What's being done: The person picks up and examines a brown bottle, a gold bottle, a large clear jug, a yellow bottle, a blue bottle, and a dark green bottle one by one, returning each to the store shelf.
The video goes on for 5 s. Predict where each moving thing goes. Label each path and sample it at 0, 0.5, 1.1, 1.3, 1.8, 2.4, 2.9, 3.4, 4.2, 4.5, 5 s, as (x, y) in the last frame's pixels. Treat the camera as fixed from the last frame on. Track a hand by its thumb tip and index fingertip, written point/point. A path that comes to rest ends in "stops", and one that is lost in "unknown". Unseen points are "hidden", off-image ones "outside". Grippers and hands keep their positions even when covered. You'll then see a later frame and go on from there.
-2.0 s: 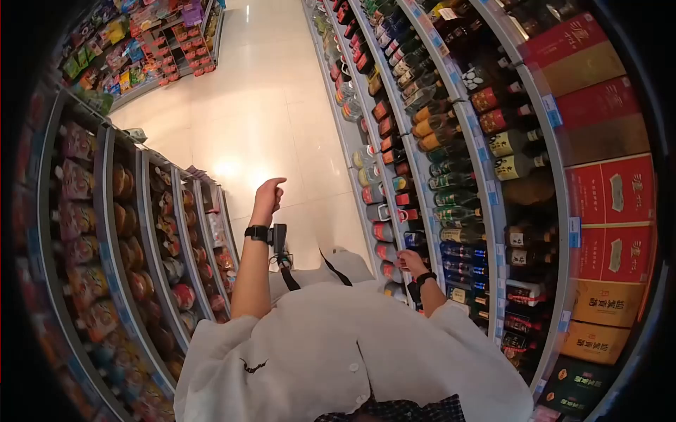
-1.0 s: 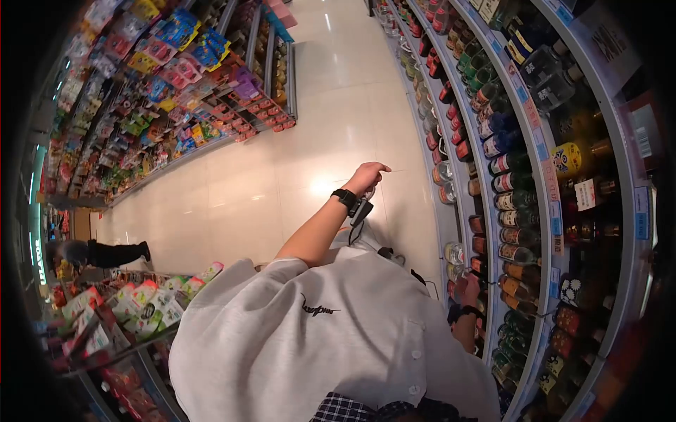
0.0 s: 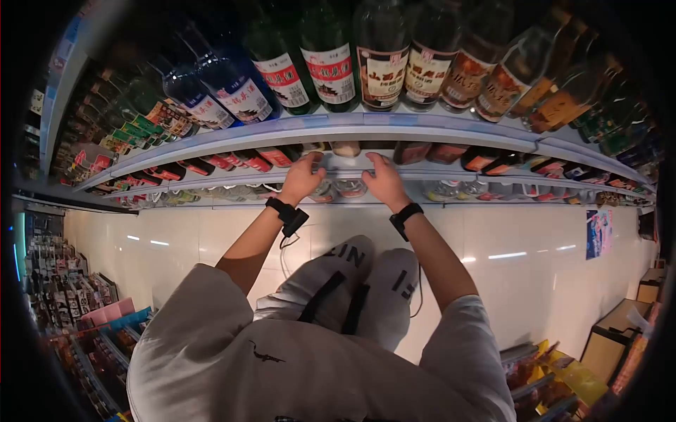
brown bottle with tan label: (345, 148) (341, 134) (341, 151) (338, 179) (356, 218) (350, 233) (343, 222) (343, 229) (346, 221) (339, 226) (336, 215)
left hand: (322, 170)/(320, 155) (335, 153)/(324, 132) (332, 165)/(321, 146) (328, 188)/(318, 163) (350, 226)/(351, 213) (333, 230)/(361, 215) (339, 228)/(357, 209) (325, 227)/(365, 219) (341, 227)/(348, 198) (332, 221)/(350, 214) (331, 222)/(340, 206)
right hand: (365, 173)/(369, 157) (346, 152)/(356, 134) (347, 160)/(351, 143) (338, 187)/(347, 167) (347, 240)/(362, 227) (354, 246)/(359, 234) (339, 249)/(356, 230) (363, 250)/(335, 238) (343, 247)/(350, 229) (354, 249)/(336, 234) (352, 242)/(340, 230)

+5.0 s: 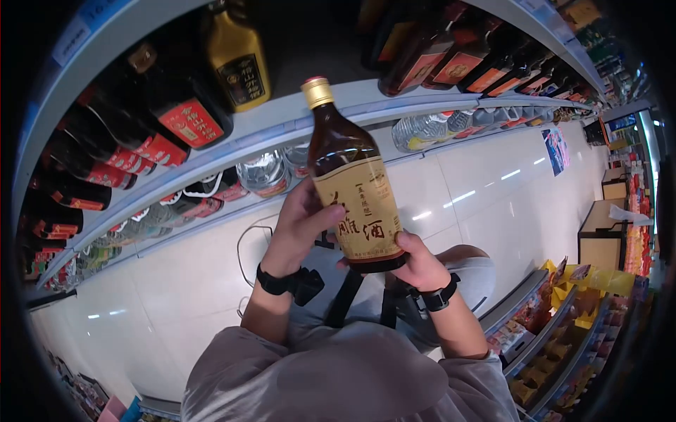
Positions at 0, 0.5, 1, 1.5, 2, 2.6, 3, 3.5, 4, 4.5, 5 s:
brown bottle with tan label: (354, 188) (366, 84) (375, 61) stops
gold bottle with black label: (238, 63) (238, 63) (238, 63) (238, 63) (238, 63) (244, 70) (264, 84) (321, 180) (443, 198) (430, 179) (434, 215)
left hand: (342, 208)/(341, 173) (368, 123)/(348, 73) (371, 88)/(352, 59) (376, 80)/(366, 54) (287, 42)/(280, 19) (231, 18)/outside (269, 82)/(265, 45) (359, 196)/(334, 33) (425, 180)/(436, 172) (470, 224)/(469, 162) (436, 207)/(454, 177)
right hand: (401, 228)/(350, 218) (386, 125)/(391, 88) (388, 109)/(402, 76) (394, 111)/(397, 89) (318, 116)/(311, 114) (281, 121)/(274, 114) (290, 134)/(301, 89) (370, 246)/(386, 177) (476, 228)/(454, 214) (452, 248)/(439, 210) (500, 271)/(424, 237)

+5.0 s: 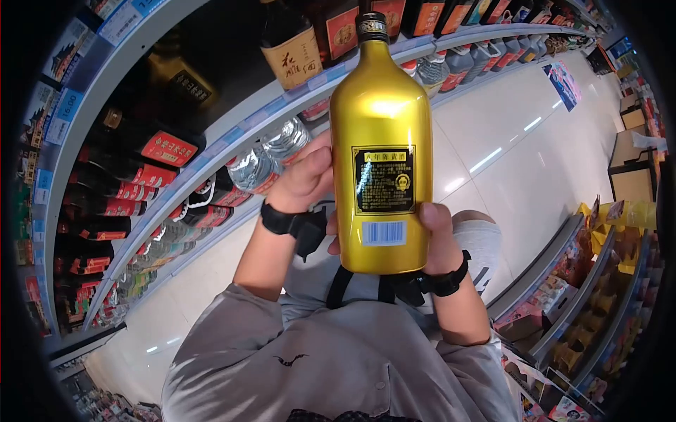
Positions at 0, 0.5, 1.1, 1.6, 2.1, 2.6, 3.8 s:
gold bottle with black label: (381, 164) (353, 180) (313, 112) (305, 153) (226, 158) (203, 101) (238, 68)
left hand: (315, 146)/(379, 118) (265, 178)/(391, 121) (327, 141)/(300, 68) (256, 160)/(284, 120) (235, 204)/(207, 140) (204, 129)/(177, 103) (241, 90)/(219, 75)
right hand: (426, 200)/(345, 183) (403, 212)/(318, 204) (313, 227)/(325, 142) (369, 237)/(279, 205) (262, 184)/(263, 137) (222, 121)/(218, 93) (237, 134)/(239, 129)

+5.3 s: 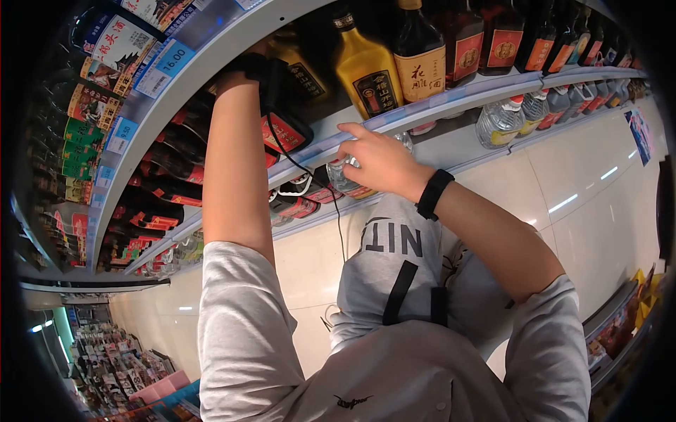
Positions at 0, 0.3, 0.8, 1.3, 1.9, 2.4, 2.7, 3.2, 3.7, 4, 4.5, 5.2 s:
gold bottle with black label: (297, 70) (300, 74) (307, 79) (313, 89) (302, 94) (297, 91) (297, 92) (296, 89) (306, 122) (321, 134) (413, 144) (435, 186)
gold bottle with black label: hidden hidden hidden hidden hidden hidden hidden hidden (298, 62) (301, 75) (301, 82) (309, 72)
left hand: (263, 9)/outside (270, 17)/(261, 7) (284, 34)/(263, 17) (285, 34)/(263, 10) (285, 40)/(266, 24) (291, 42)/(276, 24) (301, 48)/(295, 32) (280, 42)/(286, 31) (277, 34)/(271, 24) (267, 33)/(260, 19) (265, 14)/(258, 9) (397, 245)/(445, 193)
right hand: (351, 168)/(347, 160) (348, 170)/(344, 160) (342, 162)/(338, 148) (342, 159)/(337, 142) (312, 117)/(307, 72) (310, 113)/(318, 78) (312, 112)/(318, 80) (306, 113)/(315, 77) (320, 140)/(305, 101) (326, 162)/(306, 110) (400, 167)/(416, 100) (436, 177)/(439, 125)

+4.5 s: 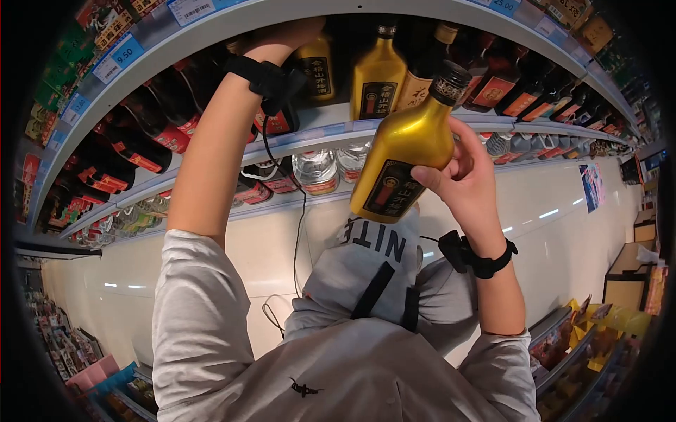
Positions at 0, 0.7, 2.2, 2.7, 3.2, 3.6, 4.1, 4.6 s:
gold bottle with black label: (407, 153) (411, 188) (456, 157) (466, 184) (444, 183) (455, 217) (441, 188) (307, 107)
gold bottle with black label: (315, 68) (335, 61) stops
left hand: outside (389, 239)/(427, 201) (448, 206)/(437, 167) (435, 179)/(441, 171) (445, 231)/(446, 191) (431, 212)/(448, 178) (425, 231)/(422, 183) (337, 134)/(321, 97)
right hand: (414, 170)/(436, 119) (433, 185)/(437, 143) (443, 186)/(473, 169) (496, 183)/(460, 160) (455, 205)/(460, 168) (460, 216)/(465, 181) (446, 214)/(453, 172) (376, 131)/(391, 90)

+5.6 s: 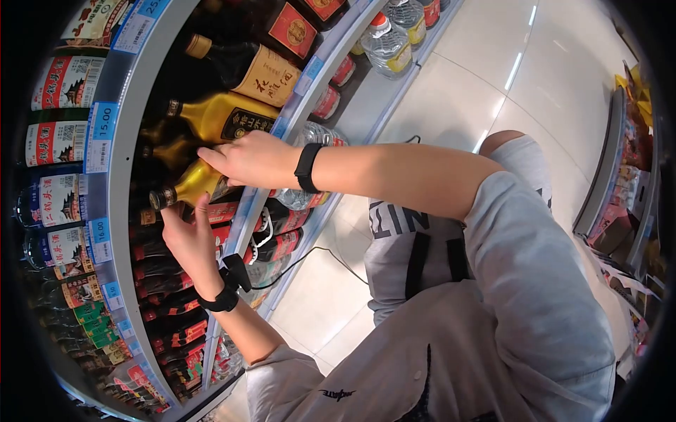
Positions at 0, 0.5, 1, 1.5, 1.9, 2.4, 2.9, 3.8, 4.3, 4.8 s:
gold bottle with black label: (201, 179) (215, 174) stops
large clear jug with red cap: (325, 102) (325, 102) (325, 102) (325, 102) (325, 102) (325, 102) (325, 102) (336, 114) (337, 118) (344, 109)
left hand: (202, 192)/(180, 192) (192, 180)/(178, 185) (193, 183)/(180, 196) (192, 184)/(182, 189) (194, 189)/(182, 195) (183, 208)/(170, 205) (277, 182)/(274, 177) (334, 142)/(331, 142) (348, 142)/(326, 118) (352, 112)/(331, 102)
right hand: (232, 178)/(207, 154) (506, 11)/(509, 10) (573, 101)/(573, 101) (469, 69)/(463, 70) (331, 86)/(327, 82) unknown

